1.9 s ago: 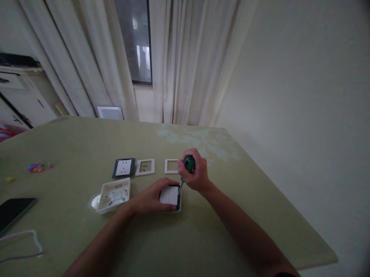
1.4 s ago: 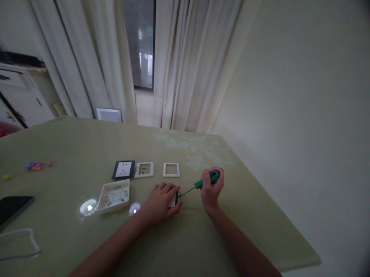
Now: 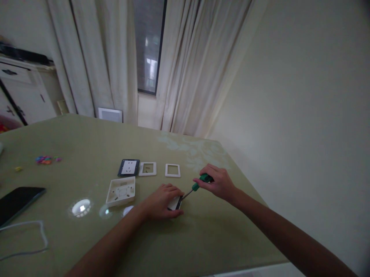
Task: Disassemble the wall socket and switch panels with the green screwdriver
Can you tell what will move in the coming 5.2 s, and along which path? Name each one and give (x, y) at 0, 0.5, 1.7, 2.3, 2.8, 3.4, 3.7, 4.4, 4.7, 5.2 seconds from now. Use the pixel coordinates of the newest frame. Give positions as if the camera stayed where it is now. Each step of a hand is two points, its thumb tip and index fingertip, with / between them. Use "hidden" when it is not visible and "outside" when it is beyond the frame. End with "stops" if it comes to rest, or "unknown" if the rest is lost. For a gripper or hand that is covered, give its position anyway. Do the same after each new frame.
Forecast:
green screwdriver: (196, 186) (198, 198) (202, 217) (203, 209) (200, 197) (200, 213) (202, 208) (197, 201) (195, 204) (202, 187)
black switch module in white box: (175, 203) (174, 204) (173, 204) (173, 203) (173, 202) (172, 200) (172, 200) (170, 196) (172, 197) (171, 199)
white switch rocker cover: (174, 203) (174, 204) (173, 204) (174, 202) (173, 201) (172, 200) (172, 200) (170, 195) (173, 196) (170, 182)
left hand: (181, 214)/(185, 199) (181, 212)/(184, 200) (178, 211)/(185, 198) (179, 210)/(183, 197) (179, 209)/(181, 195) (178, 207)/(181, 195) (178, 207)/(181, 194) (174, 202)/(177, 191) (177, 205)/(180, 192) (169, 181)/(172, 179)
right hand: (194, 180)/(200, 178) (201, 206)/(204, 197) (204, 224)/(198, 214) (206, 214)/(202, 207) (202, 201)/(200, 195) (201, 217)/(197, 211) (203, 213)/(199, 208) (196, 205)/(194, 203) (194, 209)/(191, 205) (203, 189)/(200, 194)

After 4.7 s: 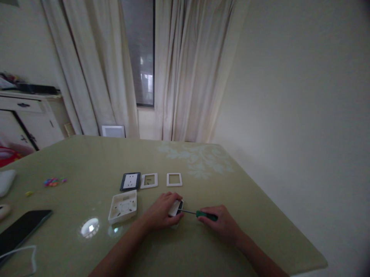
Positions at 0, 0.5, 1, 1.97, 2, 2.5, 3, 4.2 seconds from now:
green screwdriver: (199, 214) (204, 195) (183, 194) (197, 194) (199, 195) (201, 200) (202, 207) (190, 195)
black switch module in white box: (175, 209) (172, 211) (171, 211) (182, 213) (182, 213) (183, 212) (181, 213) (181, 216)
white switch rocker cover: (175, 208) (170, 193) (159, 189) (162, 196) stops
white switch rocker cover: hidden (168, 205) (169, 204) (177, 207) (177, 207) (177, 210) hidden (169, 188)
left hand: (180, 216)/(183, 202) (169, 191)/(173, 189) (165, 189)/(163, 181) (186, 213)/(187, 200) (186, 212)/(187, 199) (188, 215)/(188, 201) (186, 211)/(188, 201) (170, 189)/(171, 183)
right hand: (197, 219)/(195, 215) (205, 197)/(203, 202) (178, 198)/(182, 199) (198, 198)/(194, 192) (200, 200)/(195, 191) (204, 205)/(197, 205) (202, 211)/(198, 208) (188, 203)/(190, 200)

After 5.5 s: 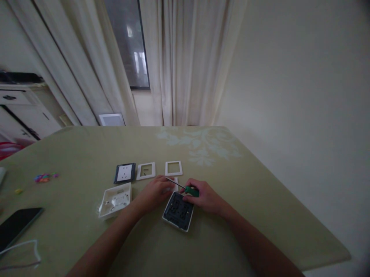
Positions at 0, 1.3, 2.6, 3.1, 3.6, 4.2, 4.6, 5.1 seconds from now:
green screwdriver: (187, 189) (181, 180) (180, 180) (174, 180) (174, 181) (178, 182) (176, 183) (173, 188)
black switch module in white box: (179, 212) (170, 208) stops
white switch rocker cover: (175, 184) (166, 180) stops
left hand: (170, 190)/(176, 189) (172, 222)/(173, 192) stops
right hand: (183, 199)/(183, 193) (179, 171)/(182, 172) (179, 172)/(182, 171) (174, 184)/(172, 177) (175, 183)/(175, 180) (179, 177)/(186, 177) (176, 181)/(181, 181) (177, 189)/(175, 188)

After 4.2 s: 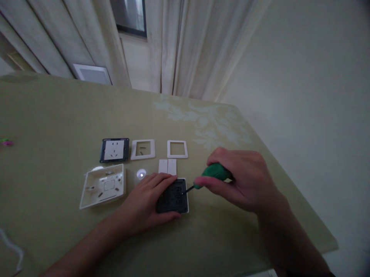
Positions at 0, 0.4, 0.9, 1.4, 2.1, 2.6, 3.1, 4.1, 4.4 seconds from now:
green screwdriver: (199, 182) (199, 185) (197, 197) (202, 183) (201, 185) (199, 190) (201, 188) (202, 185) (202, 185)
right hand: (201, 176)/(210, 175) (199, 184)/(206, 182) (205, 201)/(198, 195) (209, 176)/(210, 174) (208, 177)/(208, 177) (212, 191)/(204, 181) (209, 181)/(208, 182) (210, 183)/(206, 177) (209, 177)/(209, 178)

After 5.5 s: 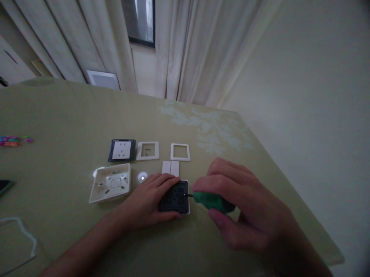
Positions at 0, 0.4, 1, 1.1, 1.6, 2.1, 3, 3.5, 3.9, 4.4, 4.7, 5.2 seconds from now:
green screwdriver: (200, 197) (200, 188) (189, 193) (188, 193) (187, 195) (188, 192) (187, 194) (186, 194) (183, 196) (181, 202) (187, 195) (182, 201)
black switch module in white box: (174, 198) (174, 197) (180, 204) stops
left hand: (179, 213)/(183, 181) (178, 213)/(183, 180) (185, 221)/(189, 188) (186, 223)/(189, 189) (185, 221)/(189, 188) (186, 223)/(188, 187) (186, 222)/(189, 186) (185, 221)/(188, 186) (186, 222)/(189, 189) (185, 219)/(189, 190) (186, 224)/(189, 189) (185, 222)/(189, 190)
right hand: (212, 201)/(197, 191) (208, 192)/(197, 174) (198, 192)/(198, 189) (197, 191)/(196, 188) (197, 191)/(195, 188) (196, 189)/(196, 187) (196, 195)/(194, 192) (195, 194)/(193, 190) (194, 208)/(190, 208) (194, 211)/(186, 212) (191, 198)/(193, 195) (193, 207)/(190, 207)

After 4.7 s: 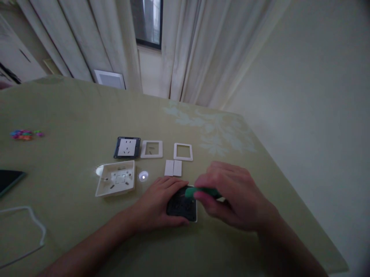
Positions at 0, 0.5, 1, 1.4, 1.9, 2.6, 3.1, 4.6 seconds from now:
green screwdriver: (191, 192) (187, 198) (190, 196) (190, 191) (193, 186) hidden hidden (175, 203)
black switch module in white box: (182, 205) (181, 204) (181, 204) (181, 203) (182, 200) (181, 205) (178, 212) (178, 209)
left hand: (187, 223)/(191, 189) (186, 221)/(191, 190) (186, 221)/(191, 188) (185, 222)/(190, 190) (186, 219)/(189, 189) (187, 222)/(190, 192) (181, 202)/(182, 202) (172, 233)/(190, 195)
right hand: (196, 195)/(197, 192) (198, 203)/(194, 204) (196, 195)/(196, 196) (184, 182)/(204, 183) (195, 192)/(203, 182) (174, 193)/(184, 185) (170, 200)/(180, 188) (173, 211)/(171, 196)

